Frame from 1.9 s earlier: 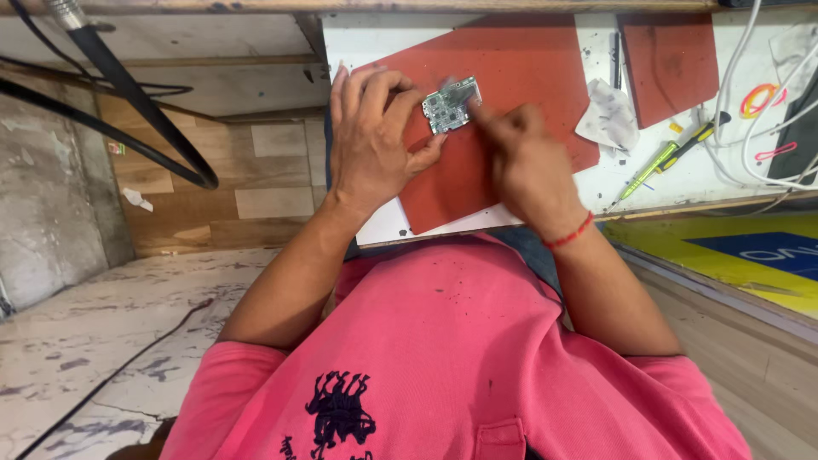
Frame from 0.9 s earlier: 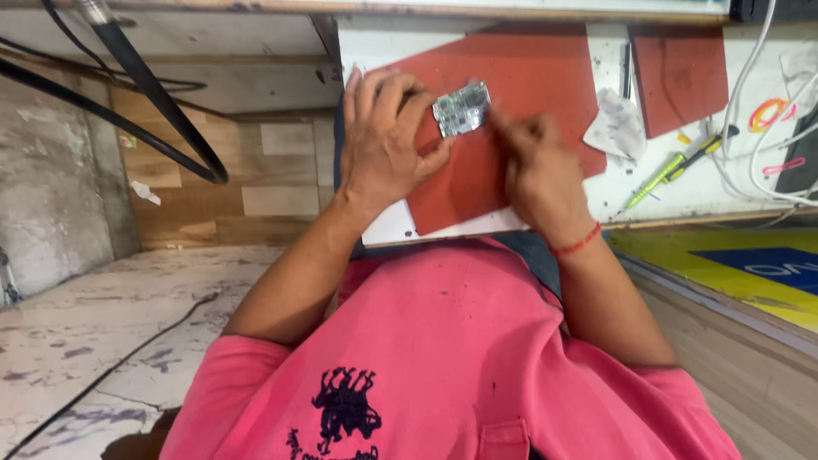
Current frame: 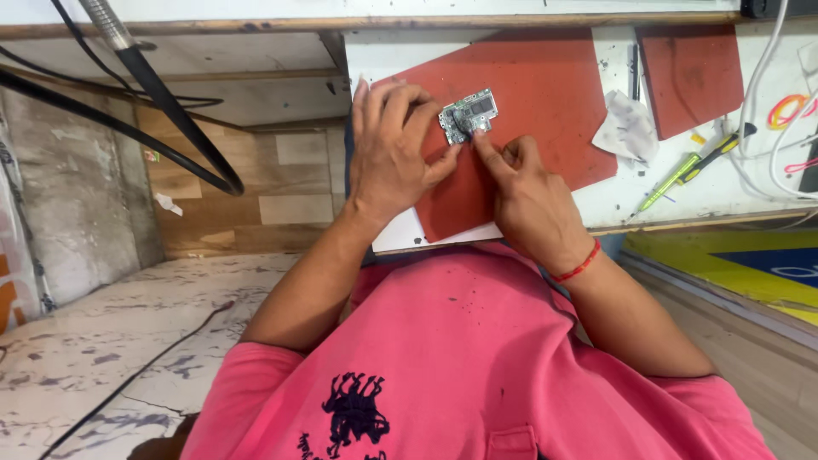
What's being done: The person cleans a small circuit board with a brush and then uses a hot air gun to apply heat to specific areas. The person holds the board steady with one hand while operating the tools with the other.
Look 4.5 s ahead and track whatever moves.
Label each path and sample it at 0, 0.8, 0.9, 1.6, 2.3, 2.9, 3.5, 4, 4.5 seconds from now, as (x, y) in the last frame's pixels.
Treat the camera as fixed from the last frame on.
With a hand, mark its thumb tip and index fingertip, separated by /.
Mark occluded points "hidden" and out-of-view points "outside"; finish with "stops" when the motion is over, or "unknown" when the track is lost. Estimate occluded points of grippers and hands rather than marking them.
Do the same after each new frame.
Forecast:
small green circuit board: (468, 116) (464, 112) (461, 97) (454, 95) (460, 109) (453, 106) (453, 102) (452, 116) (449, 116)
purple and teal toothbrush: (474, 135) (467, 133) (493, 83) (486, 79) (471, 136) (482, 93) (452, 125) (446, 141) (456, 136)
left hand: (450, 144)/(432, 100) (449, 142)/(433, 96) (449, 141)/(432, 96) (445, 137)/(427, 92) (443, 140)/(427, 93) (443, 142)/(424, 99) (438, 150)/(420, 104) (436, 149)/(419, 104) (434, 145)/(412, 111)
right hand: (508, 165)/(480, 120) (506, 155)/(475, 112) (511, 146)/(488, 101) (507, 148)/(477, 104) (504, 162)/(473, 115) (503, 149)/(475, 106) (494, 168)/(462, 126) (485, 165)/(452, 129) (492, 163)/(459, 126)

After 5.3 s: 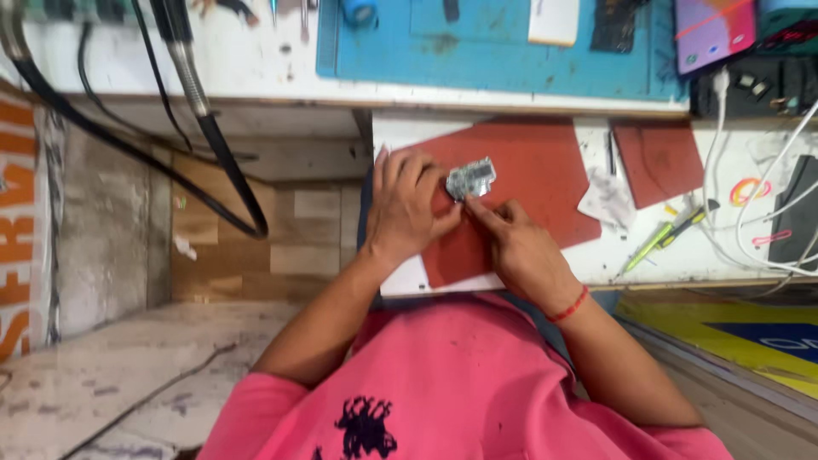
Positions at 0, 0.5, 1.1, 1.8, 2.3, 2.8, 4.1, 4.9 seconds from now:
purple and teal toothbrush: (468, 201) (469, 192) (489, 156) (485, 158) (482, 189) (478, 176) (501, 160) (476, 186)
right hand: (506, 218)/(472, 182) (505, 211)/(477, 178) (510, 206)/(489, 171) (507, 211)/(483, 172) (508, 205)/(484, 167) (507, 207)/(480, 169) (515, 217)/(494, 174) (505, 211)/(482, 175)

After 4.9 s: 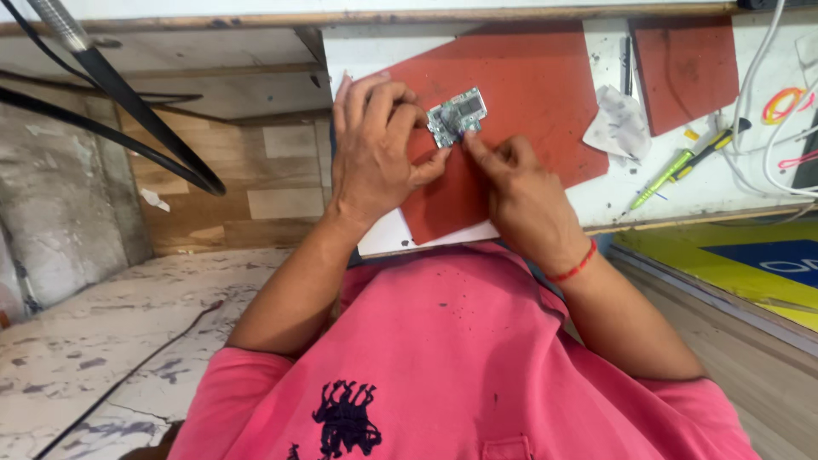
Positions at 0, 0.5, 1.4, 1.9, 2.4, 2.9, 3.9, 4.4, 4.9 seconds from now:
purple and teal toothbrush: (465, 137) (493, 114) (456, 133) (454, 133) (461, 133) (460, 132) (470, 112) (464, 117) (456, 140)
left hand: (439, 150)/(416, 125) (440, 153)/(418, 117) (440, 152)/(413, 124) (439, 152)/(415, 123) (439, 152)/(415, 116) (440, 150)/(416, 111) (437, 153)/(415, 114) (438, 156)/(418, 114) (438, 154)/(419, 108)
right hand: (500, 166)/(471, 123) (515, 156)/(498, 114) (492, 167)/(459, 127) (490, 166)/(461, 129) (488, 168)/(460, 131) (490, 163)/(462, 126) (499, 164)/(466, 123) (496, 165)/(466, 124) (487, 169)/(454, 124)

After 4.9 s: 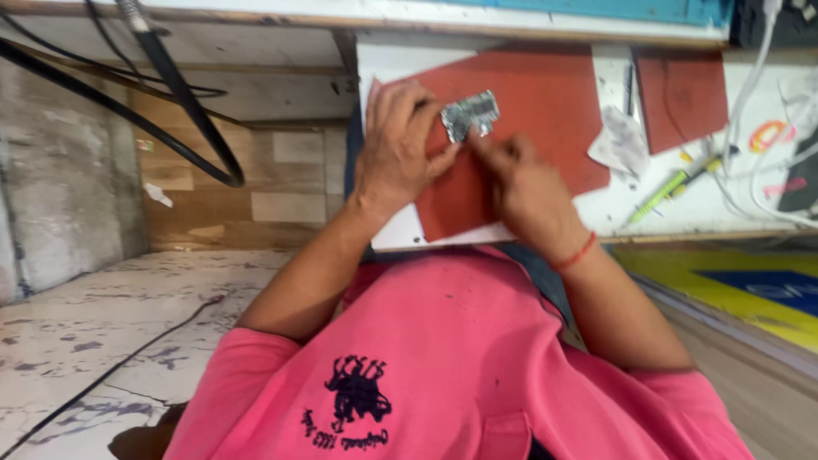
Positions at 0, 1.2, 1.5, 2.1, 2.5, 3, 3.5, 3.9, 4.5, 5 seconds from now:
small green circuit board: (469, 116) (471, 113) (474, 120) (467, 107) (475, 110) (471, 111) (466, 108) (471, 107) (471, 98) (467, 105)
purple and teal toothbrush: (472, 137) (480, 127) (468, 142) (493, 91) (481, 132) (498, 114) (491, 115) (467, 124) (482, 102) (486, 122)
left hand: (452, 151)/(439, 105) (458, 149)/(446, 102) (456, 151)/(442, 108) (456, 145)/(440, 102) (458, 143)/(445, 100) (457, 143)/(444, 99) (449, 138)/(438, 93) (449, 138)/(435, 91) (455, 141)/(443, 89) (457, 140)/(445, 96)
right hand: (499, 166)/(471, 121) (503, 155)/(481, 120) (510, 164)/(478, 125) (511, 152)/(487, 110) (510, 163)/(488, 123) (517, 142)/(494, 92) (511, 148)/(489, 109) (502, 152)/(476, 112) (498, 156)/(473, 113) (513, 166)/(493, 128)

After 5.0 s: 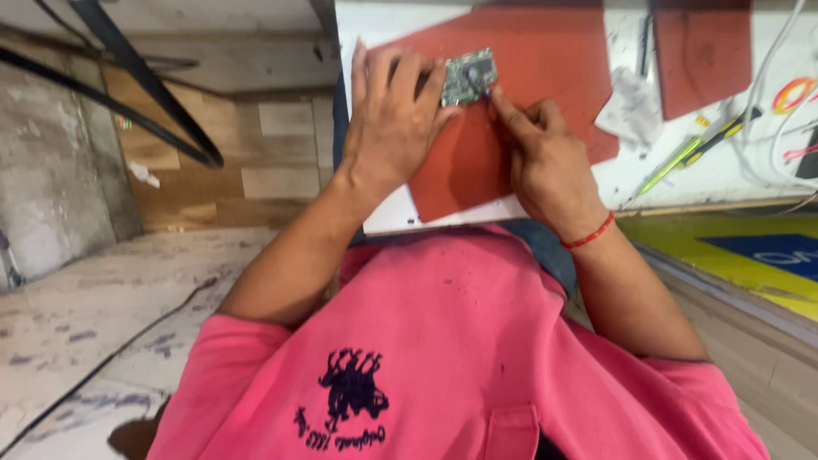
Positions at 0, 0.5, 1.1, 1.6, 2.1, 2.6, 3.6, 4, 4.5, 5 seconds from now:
small green circuit board: (468, 78) (465, 86) (470, 90) (470, 96) (474, 96) (474, 99) (472, 92) (468, 80) (464, 90) (464, 90)
purple and teal toothbrush: (489, 97) (491, 106) (469, 113) (467, 118) (481, 119) (474, 121) (493, 96) (486, 63) (582, 85) (592, 75)
left hand: (458, 118)/(443, 69) (443, 101)/(441, 75) (451, 126)/(429, 86) (449, 127)/(427, 86) (452, 126)/(429, 88) (455, 126)/(433, 89) (453, 120)/(428, 85) (455, 118)/(430, 83) (394, 63)/(328, 14) outside
right hand: (520, 145)/(498, 103) (508, 143)/(488, 104) (502, 146)/(475, 102) (506, 145)/(474, 100) (513, 140)/(488, 97) (518, 142)/(489, 101) (512, 127)/(491, 79) (509, 134)/(491, 85) (581, 107)/(616, 59) (557, 146)/(591, 98)

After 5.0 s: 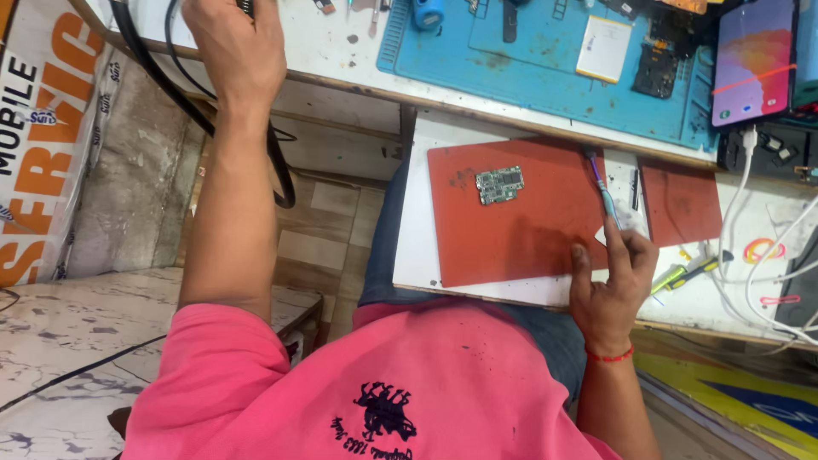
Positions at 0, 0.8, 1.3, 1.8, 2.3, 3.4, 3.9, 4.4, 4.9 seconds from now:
small green circuit board: (500, 184) (500, 184) (500, 184) (513, 197) (520, 207) (516, 202) stops
purple and teal toothbrush: (607, 202) (619, 216) stops
black hot air gun: (245, 6) (440, 248) (446, 222) (441, 209) (458, 227) (457, 230) (451, 222) (451, 225) (457, 229)
left hand: outside (476, 248)/(473, 211) (478, 216)/(472, 189) (479, 218)/(473, 191) (490, 228)/(485, 200) (487, 233)/(486, 204) (483, 227)/(482, 200) (486, 232)/(484, 205) (489, 236)/(489, 209)
right hand: (574, 248)/(605, 217) (486, 245)/(487, 213) (549, 217)/(543, 180) (538, 206)/(535, 179) (544, 218)/(545, 196) (543, 216)/(542, 192) stops

